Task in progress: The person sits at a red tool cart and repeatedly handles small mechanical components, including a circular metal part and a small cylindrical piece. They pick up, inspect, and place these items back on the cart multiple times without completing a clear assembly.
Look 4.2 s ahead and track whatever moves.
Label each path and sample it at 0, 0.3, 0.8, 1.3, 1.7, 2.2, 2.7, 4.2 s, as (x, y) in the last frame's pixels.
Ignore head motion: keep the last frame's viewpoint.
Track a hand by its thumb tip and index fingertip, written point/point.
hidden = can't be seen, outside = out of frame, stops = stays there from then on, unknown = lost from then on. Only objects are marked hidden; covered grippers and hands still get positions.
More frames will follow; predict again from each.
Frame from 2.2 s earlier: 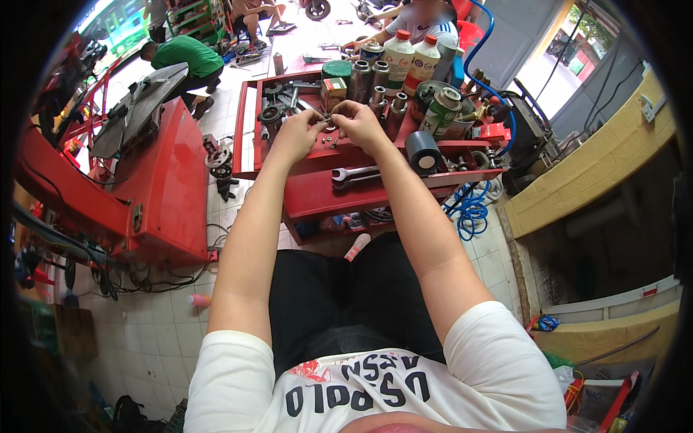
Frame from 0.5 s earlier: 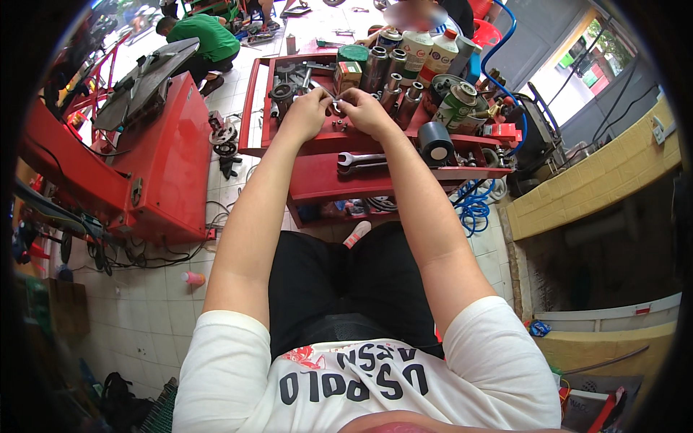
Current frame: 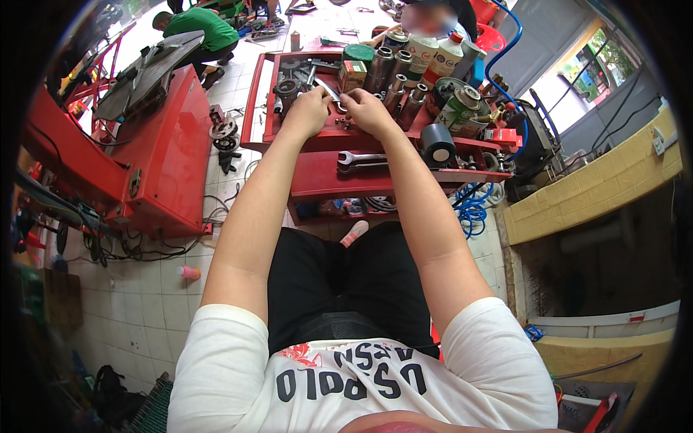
small cylindrical metal piece: (336, 100) (339, 102) (356, 105) hidden hidden hidden hidden hidden
left hand: (329, 96)/(327, 99) (328, 97)/(327, 98) (329, 100)/(326, 99) (333, 125)/(332, 118) (336, 117)/(332, 111) (336, 117)/(333, 110) (337, 123)/(332, 115) (345, 110)/(336, 104)
right hand: (341, 105)/(345, 100) (341, 102)/(344, 101) (357, 99)/(361, 97) (353, 118)/(356, 117) (360, 108)/(361, 104) (362, 96)/(364, 95) (357, 94)/(363, 96) (348, 100)/(349, 104)

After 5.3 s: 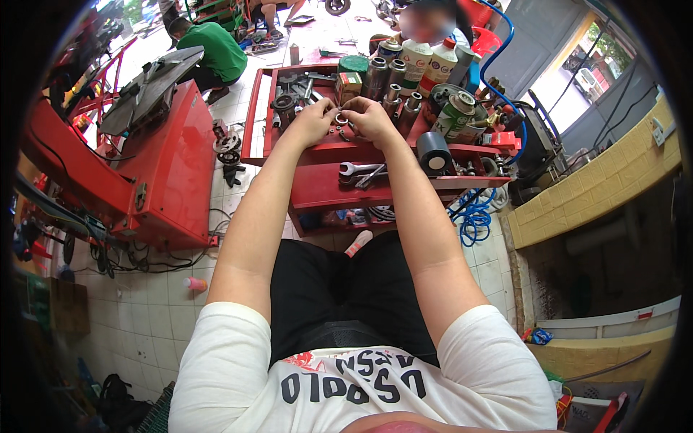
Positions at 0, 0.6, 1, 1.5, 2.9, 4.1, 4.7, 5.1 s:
left hand: (337, 110)/(333, 113) (337, 108)/(334, 115) (337, 112)/(335, 115) (333, 104)/(333, 115) (332, 110)/(329, 113) (328, 106)/(324, 109) stops
right hand: (342, 114)/(342, 111) (341, 114)/(342, 111) (342, 114)/(343, 110) (339, 116)/(340, 110) (337, 116)/(339, 107) (332, 124)/(340, 117) (341, 111)/(337, 109) (347, 112)/(339, 111)

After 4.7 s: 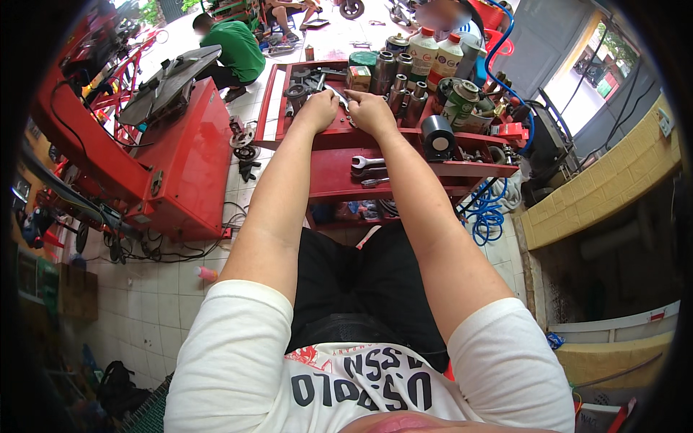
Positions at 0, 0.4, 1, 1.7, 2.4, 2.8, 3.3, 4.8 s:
left hand: (338, 95)/(334, 97) (339, 96)/(335, 100) (337, 95)/(334, 98) (336, 96)/(335, 101) (334, 94)/(334, 101) (335, 95)/(336, 102) (334, 94)/(338, 102) (338, 94)/(336, 113)
right hand: (352, 101)/(349, 101) (358, 103)/(350, 103) (360, 98)/(352, 92) (362, 100)/(353, 95) (361, 100)/(353, 95) (366, 98)/(356, 94) (360, 96)/(356, 94) (352, 107)/(352, 103)

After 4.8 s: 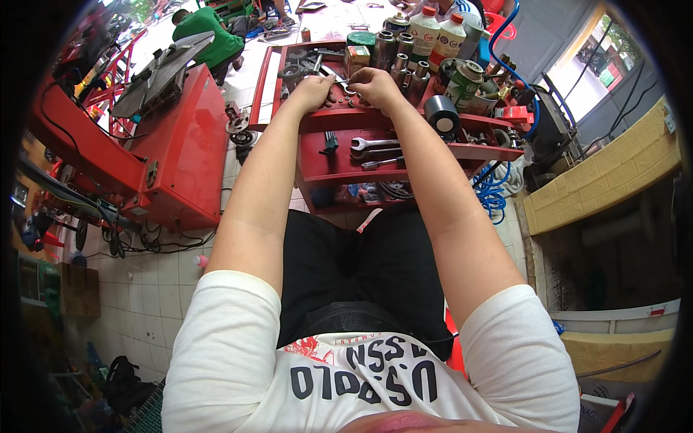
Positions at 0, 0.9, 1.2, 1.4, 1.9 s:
left hand: (334, 75)/(333, 94) (337, 96)/(330, 92) (339, 102)/(332, 97) stops
right hand: (349, 87)/(349, 83) (361, 91)/(363, 71) (361, 89)/(356, 72) (360, 84)/(352, 77) (363, 84)/(360, 78)

